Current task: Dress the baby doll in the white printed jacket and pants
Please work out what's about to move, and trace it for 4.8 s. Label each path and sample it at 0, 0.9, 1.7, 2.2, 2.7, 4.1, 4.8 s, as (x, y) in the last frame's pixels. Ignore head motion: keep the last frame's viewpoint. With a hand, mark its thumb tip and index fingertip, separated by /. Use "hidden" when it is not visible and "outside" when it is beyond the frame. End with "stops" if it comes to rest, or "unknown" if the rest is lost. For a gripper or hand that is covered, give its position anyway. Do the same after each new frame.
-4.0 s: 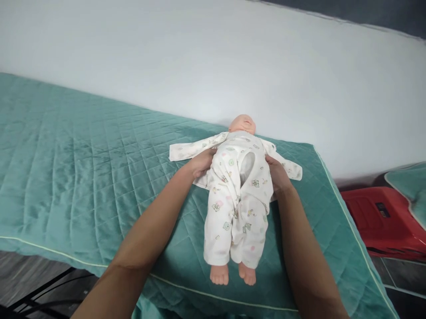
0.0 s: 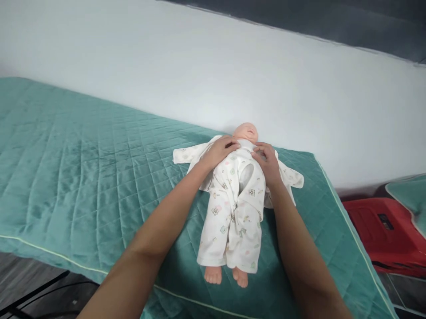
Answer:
white printed baby pants: (234, 207) (236, 204) (236, 202) (237, 203) (241, 211) (239, 208) (238, 220)
left hand: (239, 146)/(240, 150) (233, 140)/(232, 141) (203, 183)/(213, 174) (246, 276)/(258, 260) (243, 269)/(251, 266) (208, 259)/(212, 258) (190, 280)/(197, 277)
right hand: (253, 154)/(254, 153) (248, 145)/(253, 150) (267, 219)/(268, 205) (252, 265)/(251, 246) (270, 290)/(260, 270) (228, 252)/(223, 251) (227, 299)/(215, 295)

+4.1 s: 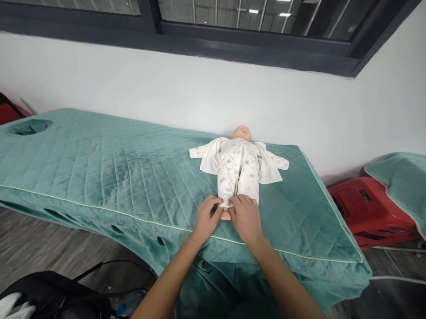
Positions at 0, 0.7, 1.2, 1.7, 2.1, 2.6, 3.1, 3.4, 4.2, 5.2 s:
left hand: (221, 206)/(223, 206) (211, 220)/(215, 218) (217, 178)/(221, 173) (226, 180)/(229, 177) (227, 180)/(228, 177) (225, 176)/(226, 175) (223, 174)/(223, 177) (223, 176)/(223, 180) (202, 161)/(199, 162) (200, 158)/(199, 162)
right hand: (234, 205)/(230, 205) (235, 222)/(227, 220) (256, 180)/(251, 177) (249, 182)/(244, 181) (252, 180)/(250, 174) (255, 181)/(253, 182) (258, 182)/(255, 181) (257, 182)/(256, 182) (270, 173)/(273, 173) (251, 176)/(250, 178)

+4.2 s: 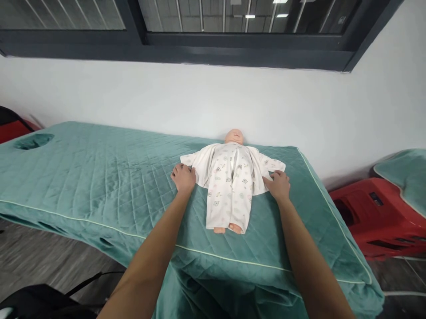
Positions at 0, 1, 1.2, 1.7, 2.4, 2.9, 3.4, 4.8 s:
white printed baby jacket: (232, 162) (227, 162) (228, 163) (227, 164) (227, 159) (228, 151) (231, 156) (229, 159)
left hand: (193, 169)/(190, 170) (189, 166)/(189, 170) (190, 166)/(190, 170) (190, 166)/(190, 170) (192, 163)/(192, 170) (224, 151)/(226, 159) (229, 143)/(231, 147) (228, 142)/(232, 143)
right hand: (265, 179)/(268, 178) (240, 184)/(237, 186) (251, 184)/(250, 180) (257, 193)/(254, 190) (232, 148)/(232, 144) (239, 145)/(236, 146) (238, 146)/(234, 146) (231, 147)/(231, 146)

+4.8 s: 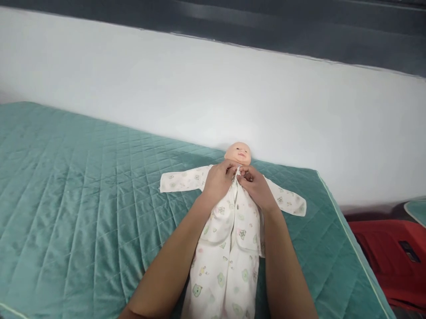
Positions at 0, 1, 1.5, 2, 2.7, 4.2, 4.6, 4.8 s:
left hand: (234, 169)/(240, 170) (232, 176)/(239, 174) (232, 173)/(237, 177) (232, 171)/(240, 171) (234, 170)/(238, 173) (236, 186)/(234, 191) (242, 182)/(239, 187) (240, 186)/(240, 187)
right hand: (239, 176)/(238, 173) (246, 178)/(239, 177) (248, 180)/(237, 180) (247, 180)/(235, 176) (248, 180)/(237, 176) (243, 181)/(246, 190) (242, 180)/(243, 187) (242, 182)/(242, 186)

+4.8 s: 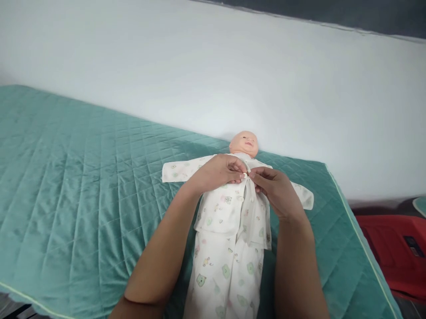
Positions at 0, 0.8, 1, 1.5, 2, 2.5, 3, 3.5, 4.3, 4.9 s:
left hand: (248, 177)/(248, 178) (247, 174)/(246, 173) (251, 173)/(248, 174) (242, 179)/(245, 173) (238, 196)/(237, 196) (242, 206)/(243, 207) (249, 210)/(246, 212) (248, 210)/(242, 208) (244, 211)/(239, 204) (238, 197)/(245, 189)
right hand: (250, 173)/(249, 177) (242, 180)/(246, 178) (242, 182)/(246, 179) (250, 176)/(250, 178) (249, 201)/(256, 203) (249, 205)/(249, 206) (254, 206)/(253, 203) (244, 213)/(244, 203) (256, 208)/(255, 203) (252, 207)/(255, 192)

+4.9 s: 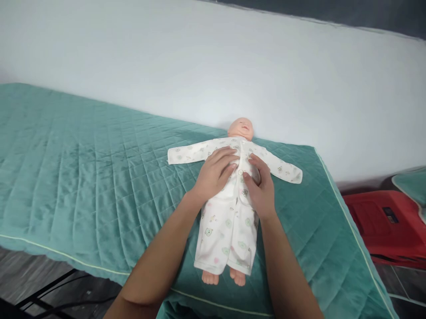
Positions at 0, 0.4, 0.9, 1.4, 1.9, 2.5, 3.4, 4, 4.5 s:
left hand: (234, 166)/(241, 160) (239, 173)/(245, 165) (242, 166)/(247, 153) (243, 150)/(246, 142) (242, 151)/(243, 139) (241, 150)/(242, 141) (205, 147)/(204, 141) (172, 161)/(175, 147) unknown
right hand: (247, 174)/(249, 162) (245, 174)/(247, 160) (243, 174)/(248, 157) (241, 170)/(246, 153) (241, 170)/(247, 153) (244, 160)/(244, 148) (261, 156)/(261, 148) (287, 180)/(296, 171) (288, 180)/(299, 172)

